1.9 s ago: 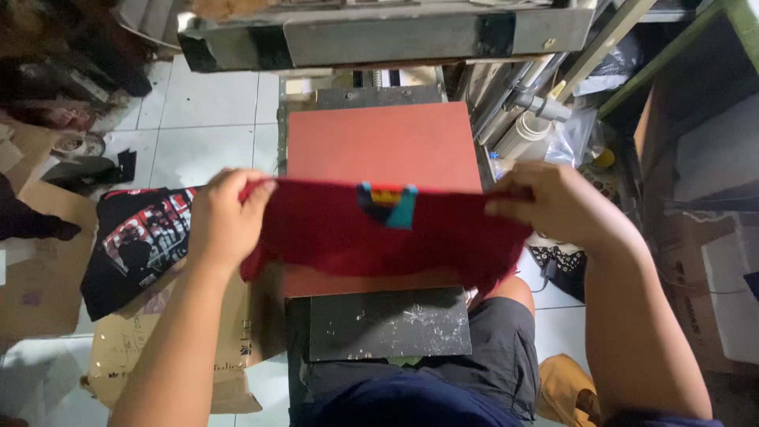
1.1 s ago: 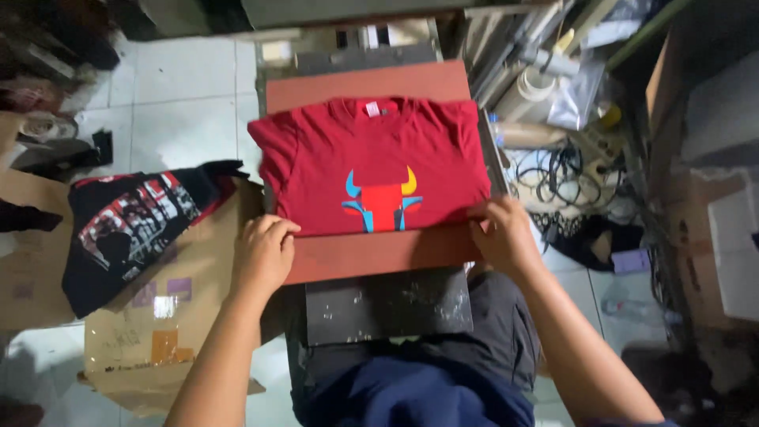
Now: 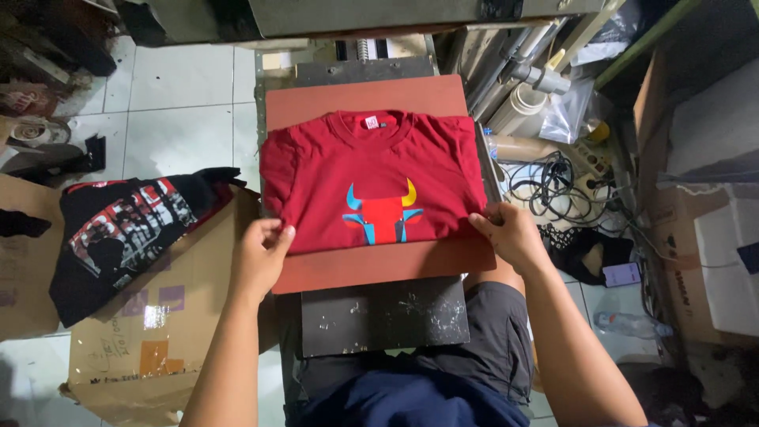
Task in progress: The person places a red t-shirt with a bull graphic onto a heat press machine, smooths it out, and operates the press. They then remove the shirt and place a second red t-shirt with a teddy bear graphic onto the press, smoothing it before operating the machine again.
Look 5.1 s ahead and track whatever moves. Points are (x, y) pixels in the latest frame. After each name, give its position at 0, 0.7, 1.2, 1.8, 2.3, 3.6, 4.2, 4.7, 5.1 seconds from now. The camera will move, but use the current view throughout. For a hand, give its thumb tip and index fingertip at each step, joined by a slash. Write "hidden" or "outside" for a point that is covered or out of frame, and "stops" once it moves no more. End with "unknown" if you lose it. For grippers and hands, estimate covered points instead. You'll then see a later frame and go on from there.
red t-shirt with bull graphic: (376, 181) (375, 183) (375, 196) (370, 145) (378, 188) (374, 178) stops
left hand: (292, 229)/(280, 226) (284, 226)/(279, 232) (241, 157)/(235, 159) (293, 195)/(291, 205) (287, 239)/(272, 238) (345, 230)/(322, 194) (379, 242)/(366, 200) (362, 218)/(347, 184) (372, 242)/(367, 207)
right hand: (474, 218)/(484, 216) (478, 208)/(486, 207) (506, 152)/(525, 118) (453, 190)/(466, 176) (480, 227)/(490, 226) (439, 202)/(455, 172) (369, 187)/(375, 154) (417, 227)/(424, 192) (381, 248)/(384, 211)

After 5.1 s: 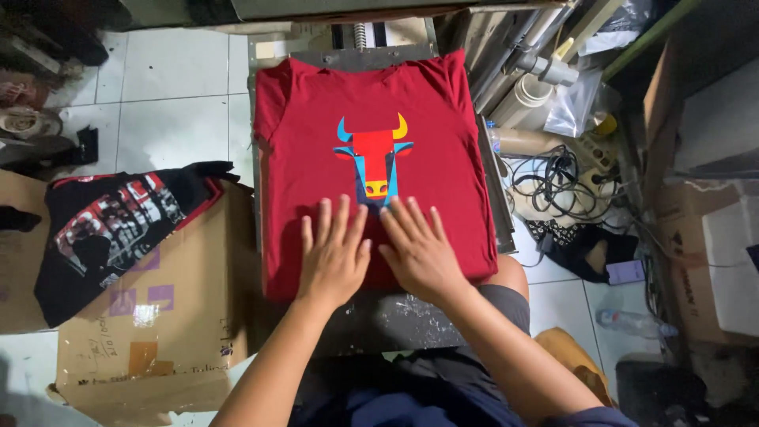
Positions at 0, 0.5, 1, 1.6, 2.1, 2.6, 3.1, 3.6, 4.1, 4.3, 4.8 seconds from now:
left hand: (369, 243)/(364, 207) (358, 239)/(346, 204) (365, 239)/(354, 199) (373, 249)/(366, 214) (362, 208)/(356, 176) (354, 231)/(338, 195) (370, 237)/(354, 201) (360, 233)/(344, 197) (355, 250)/(341, 213) (365, 264)/(359, 226) (290, 300)/(270, 265)
right hand: (378, 251)/(382, 212) (398, 241)/(404, 204) (384, 225)/(386, 186) (382, 233)/(383, 216) (381, 226)/(380, 189) (380, 237)/(385, 195) (386, 241)/(391, 201) (400, 234)/(407, 194) (405, 240)/(417, 199) (399, 252)/(403, 213) (467, 285)/(479, 236)

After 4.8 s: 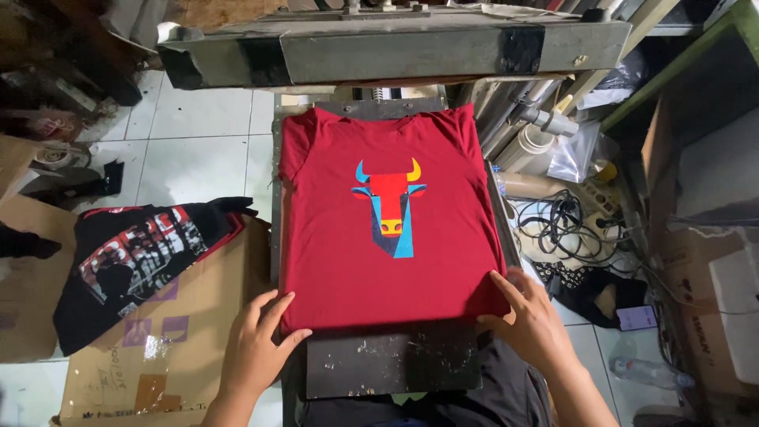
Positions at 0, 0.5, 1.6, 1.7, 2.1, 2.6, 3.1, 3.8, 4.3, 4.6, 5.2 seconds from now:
red t-shirt with bull graphic: (389, 218) (388, 214) (387, 173) (386, 173) (389, 169) (389, 141) stops
heat press upper plate with cloth-wrapped handle: (391, 45) (391, 45) (391, 45) (391, 45) (391, 45) (391, 45) (391, 45) outside outside outside outside
sliding lower platen with red pad: (389, 225) (388, 223) (387, 175) (387, 174) (390, 172) (398, 87) stops
left hand: (306, 332)/(290, 296) (304, 333)/(290, 295) (309, 256)/(295, 223) (309, 256)/(295, 223) (376, 221)/(372, 192) (370, 203)/(357, 168) (401, 102)/(380, 65) unknown
right hand: (482, 322)/(493, 273) (486, 319)/(497, 280) (471, 246)/(484, 209) (471, 245)/(484, 208) (381, 224)/(383, 194) (423, 200)/(428, 166) (438, 97)/(433, 48) unknown

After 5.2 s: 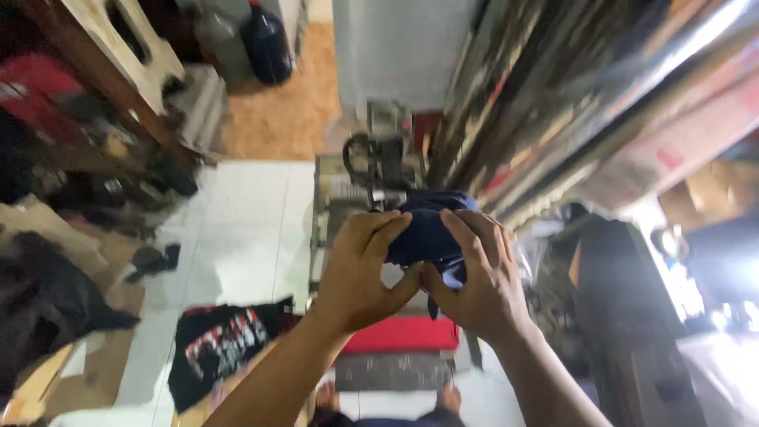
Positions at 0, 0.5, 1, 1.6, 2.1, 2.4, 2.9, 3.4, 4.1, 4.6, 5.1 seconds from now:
heat press upper plate with cloth-wrapped handle: (397, 249) (399, 275) (395, 283) (394, 281) (395, 282) (394, 281) (395, 279) (405, 259) (410, 225) (411, 228) (396, 233)
left hand: (419, 258)/(411, 214) (405, 353)/(403, 329) (392, 380)/(385, 359) (390, 376)/(387, 357) (389, 376)/(386, 360) (394, 372)/(387, 362) (406, 371)/(402, 343) (415, 292)/(414, 254) (423, 156)/(414, 119) (414, 152)/(393, 100) (362, 278)/(347, 255)
right hand: (426, 265)/(445, 212) (419, 354)/(427, 325) (416, 375)/(416, 360) (414, 377)/(415, 358) (415, 376)/(414, 354) (414, 376)/(411, 350) (419, 370)/(419, 338) (440, 292)/(444, 252) (457, 148)/(465, 108) (464, 151)/(488, 103) (458, 276)/(470, 255)

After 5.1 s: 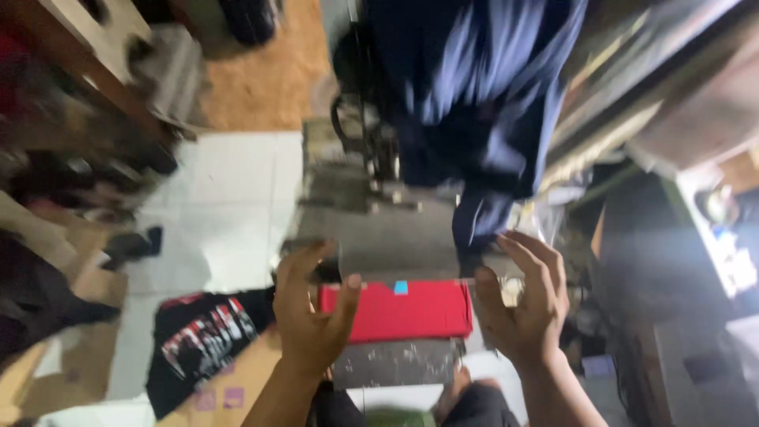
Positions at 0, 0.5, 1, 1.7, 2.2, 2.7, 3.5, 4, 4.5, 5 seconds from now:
red t-shirt with bull graphic: (397, 311) (397, 311) (397, 311) (395, 302) (395, 308) (396, 308) (399, 335) (400, 341) stops
sliding lower platen with red pad: (397, 326) (397, 326) (397, 326) (396, 307) (394, 307) (394, 301) (396, 321) (396, 329) (394, 315) (394, 315)
left hand: (352, 276)/(331, 245) (368, 324)/(358, 308) (349, 325)/(342, 306) (331, 322)/(315, 320) (328, 325)/(316, 325) (335, 327)/(317, 327) (336, 373)/(324, 377) (336, 388)/(323, 391) (332, 373)/(310, 362) (335, 334)/(318, 330)
right hand: (487, 271)/(503, 240) (435, 320)/(444, 305) (440, 314)/(445, 295) (459, 310)/(472, 306) (461, 313)/(472, 314) (457, 316)/(472, 310) (463, 361)/(473, 361) (468, 374)/(476, 373) (466, 360)/(479, 353) (462, 326)/(467, 325)

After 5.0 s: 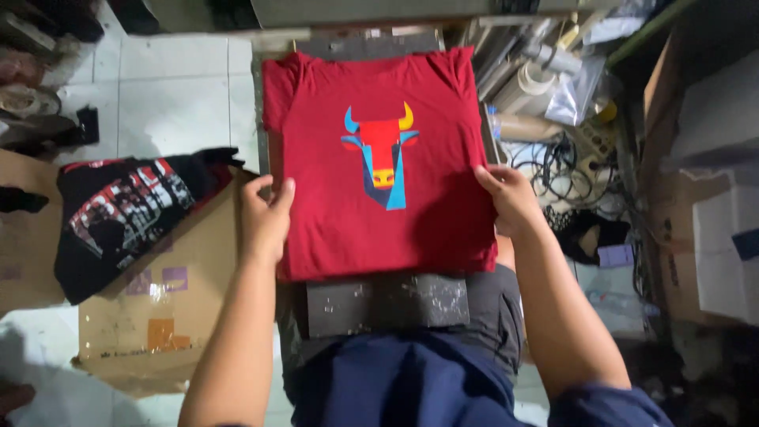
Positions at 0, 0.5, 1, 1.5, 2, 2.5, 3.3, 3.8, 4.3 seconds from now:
red t-shirt with bull graphic: (379, 166) (383, 164) (381, 210) (381, 160) (378, 167) (375, 166) (224, 298) (21, 191) (105, 204)
left hand: (289, 179)/(267, 179) (253, 179)/(257, 176) (233, 214)/(222, 201) (285, 240)/(283, 221) (302, 225)/(291, 224) (287, 224)/(278, 205) (49, 323)/(42, 317) outside (126, 281)/(92, 258)
right hand: (473, 168)/(480, 171) (523, 159)/(528, 150) (526, 159)/(539, 150) (498, 205)/(506, 195) (486, 204)/(494, 191) (506, 208)/(512, 188) (345, 194)/(343, 188) (166, 143)/(154, 139) (218, 213)/(180, 189)

